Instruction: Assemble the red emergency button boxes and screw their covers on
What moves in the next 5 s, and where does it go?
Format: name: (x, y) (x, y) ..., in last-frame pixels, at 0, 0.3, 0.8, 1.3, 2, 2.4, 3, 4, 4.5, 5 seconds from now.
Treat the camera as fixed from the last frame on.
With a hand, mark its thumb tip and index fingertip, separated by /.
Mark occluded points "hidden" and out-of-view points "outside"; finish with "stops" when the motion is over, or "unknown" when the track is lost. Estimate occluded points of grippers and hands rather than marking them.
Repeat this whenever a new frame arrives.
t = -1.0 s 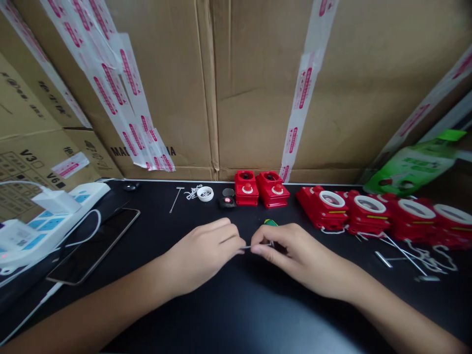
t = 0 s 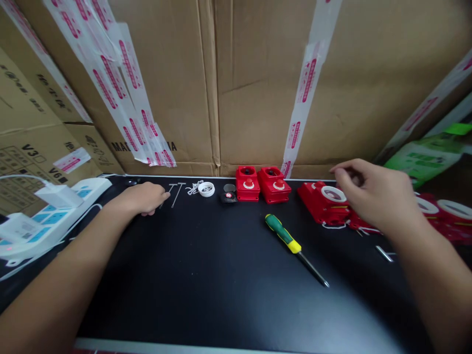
red emergency button box with white ring and cord: (324, 203) (324, 203) (324, 203) (324, 203) (324, 203) (324, 201) (316, 200) (232, 254) (217, 237) (217, 230)
metal T-shaped pin: (169, 192) (170, 194) (174, 189) (176, 187) (177, 188) (181, 187) hidden (165, 194) stops
metal T-shaped pin: hidden hidden hidden hidden hidden hidden hidden (304, 230) (295, 242) (260, 239)
left hand: (170, 196)/(156, 208) (172, 195)/(166, 200) (172, 194)/(168, 196) (173, 193)/(169, 196) (180, 191)/(171, 193) (193, 189)/(177, 179) (186, 186)/(184, 184) (229, 218)/(231, 210) (210, 252)/(227, 231) (224, 236)/(238, 216)
right hand: (339, 174)/(333, 175) (351, 177)/(358, 186) (337, 180)/(341, 186) (332, 187)/(342, 192) (328, 188)/(341, 195) (323, 191)/(339, 192) (309, 200)/(331, 194) (244, 283)/(232, 228) (298, 246)/(288, 241) (267, 244)/(265, 248)

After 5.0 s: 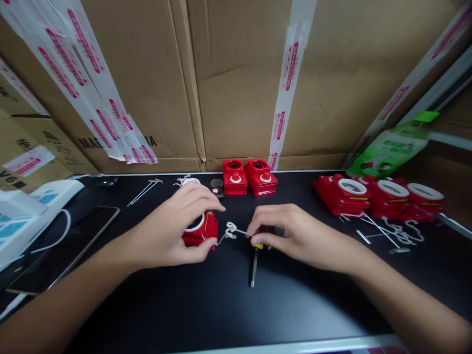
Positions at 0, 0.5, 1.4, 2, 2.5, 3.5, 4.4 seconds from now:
red emergency button box with white ring and cord: (199, 228) (202, 229) (179, 220) stops
metal T-shaped pin: (245, 234) (231, 238) (232, 262) (233, 259) (233, 261) (233, 271) (233, 275)
left hand: (209, 233)/(222, 211) (219, 220)/(223, 218) (227, 237)/(236, 234) (216, 232)/(222, 236) (224, 235)/(231, 230) (227, 237)/(231, 239) (224, 234)/(228, 238)
right hand: (252, 238)/(251, 243) (228, 245)/(229, 243) (231, 234)/(238, 231) (239, 227)/(247, 230) (237, 224)/(242, 228) (241, 239)/(241, 231) (228, 250)/(236, 244)

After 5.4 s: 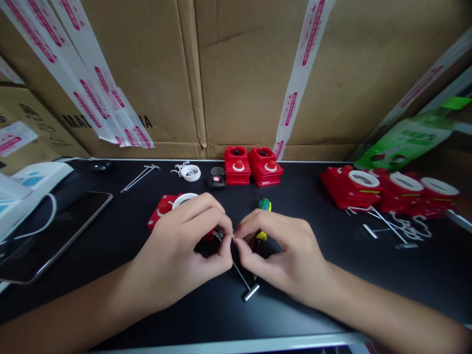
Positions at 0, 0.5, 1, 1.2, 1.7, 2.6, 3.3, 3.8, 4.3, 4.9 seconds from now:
metal T-shaped pin: (241, 274) (241, 274) (241, 274) (241, 274) (241, 274) (241, 274) (241, 274) (235, 264) (240, 247) (257, 241)
left hand: (220, 231)/(228, 238) (216, 232)/(223, 239) (222, 241)/(224, 244) (224, 248)/(224, 246) (228, 247)/(226, 247) (222, 243)/(220, 241) (215, 237)/(218, 239) (223, 230)/(222, 228) (216, 222)/(226, 227) (226, 235)/(223, 238)
right hand: (237, 242)/(238, 247) (237, 240)/(234, 247) (237, 241)/(235, 242) (237, 243)/(237, 246) (238, 240)/(237, 245) (255, 233)/(257, 238) (267, 203)/(274, 201) (221, 275)/(240, 251) (243, 252)/(244, 252) (253, 257)/(262, 250)

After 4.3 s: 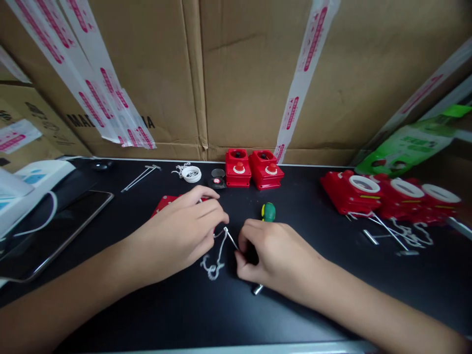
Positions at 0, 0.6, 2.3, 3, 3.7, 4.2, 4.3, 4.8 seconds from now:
red emergency button box with white ring and cord: (170, 205) (170, 205) (170, 205) (170, 205) (198, 223) (201, 216) (202, 210) (203, 198)
green and yellow screwdriver: (268, 213) (268, 213) (268, 213) (268, 213) (268, 213) (268, 213) (269, 239) (268, 238)
metal T-shaped pin: (237, 250) (255, 244) (149, 180) (146, 180) (142, 181) stops
left hand: (213, 224)/(223, 229) (223, 237)/(221, 241) (146, 183)/(141, 188) (146, 183)/(131, 186) (208, 240)/(210, 216) (209, 228)/(218, 218) (211, 221)/(222, 212) (206, 211)/(225, 216)
right hand: (241, 255)/(242, 254) (250, 260)/(259, 253) (250, 214)/(260, 217) (243, 227)/(254, 228) (243, 254)/(241, 256) (258, 224)/(269, 233) (257, 212)/(268, 220) (281, 230)/(267, 227)

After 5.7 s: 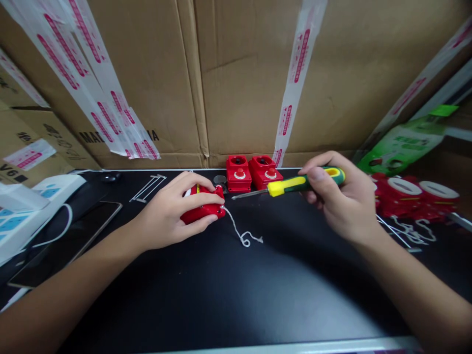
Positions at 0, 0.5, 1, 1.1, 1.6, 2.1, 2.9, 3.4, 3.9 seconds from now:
green and yellow screwdriver: (279, 188) (269, 196) (268, 197) (266, 198) (263, 198) (264, 205) (263, 199) (262, 202) (261, 198)
left hand: (211, 213)/(222, 203) (211, 215)/(224, 207) (211, 214)/(225, 208) (212, 214)/(225, 208) (213, 216)/(226, 209) (214, 220)/(226, 214) stops
right hand: (305, 168)/(302, 178) (292, 178)/(292, 182) (290, 180)/(290, 183) (291, 180)/(289, 183) (288, 196)/(286, 184) (287, 188)/(287, 196) (294, 190)/(290, 181) (292, 183)/(287, 186) (289, 191)/(282, 188)

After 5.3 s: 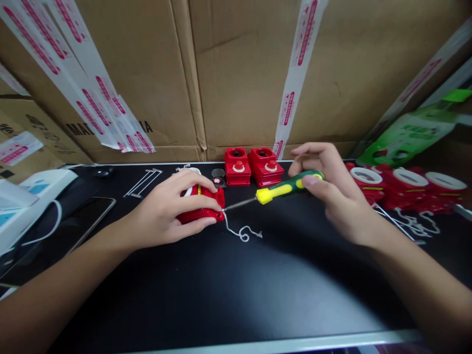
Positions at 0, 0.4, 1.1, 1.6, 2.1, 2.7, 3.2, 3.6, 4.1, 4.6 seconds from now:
right hand: (297, 174)/(292, 157) (297, 173)/(290, 157) (306, 168)/(293, 150) (300, 166)/(289, 163) (303, 164)/(289, 172) (301, 163)/(285, 176) (300, 167)/(283, 176) (302, 167)/(289, 158) (311, 158)/(290, 166) (305, 158)/(292, 171)

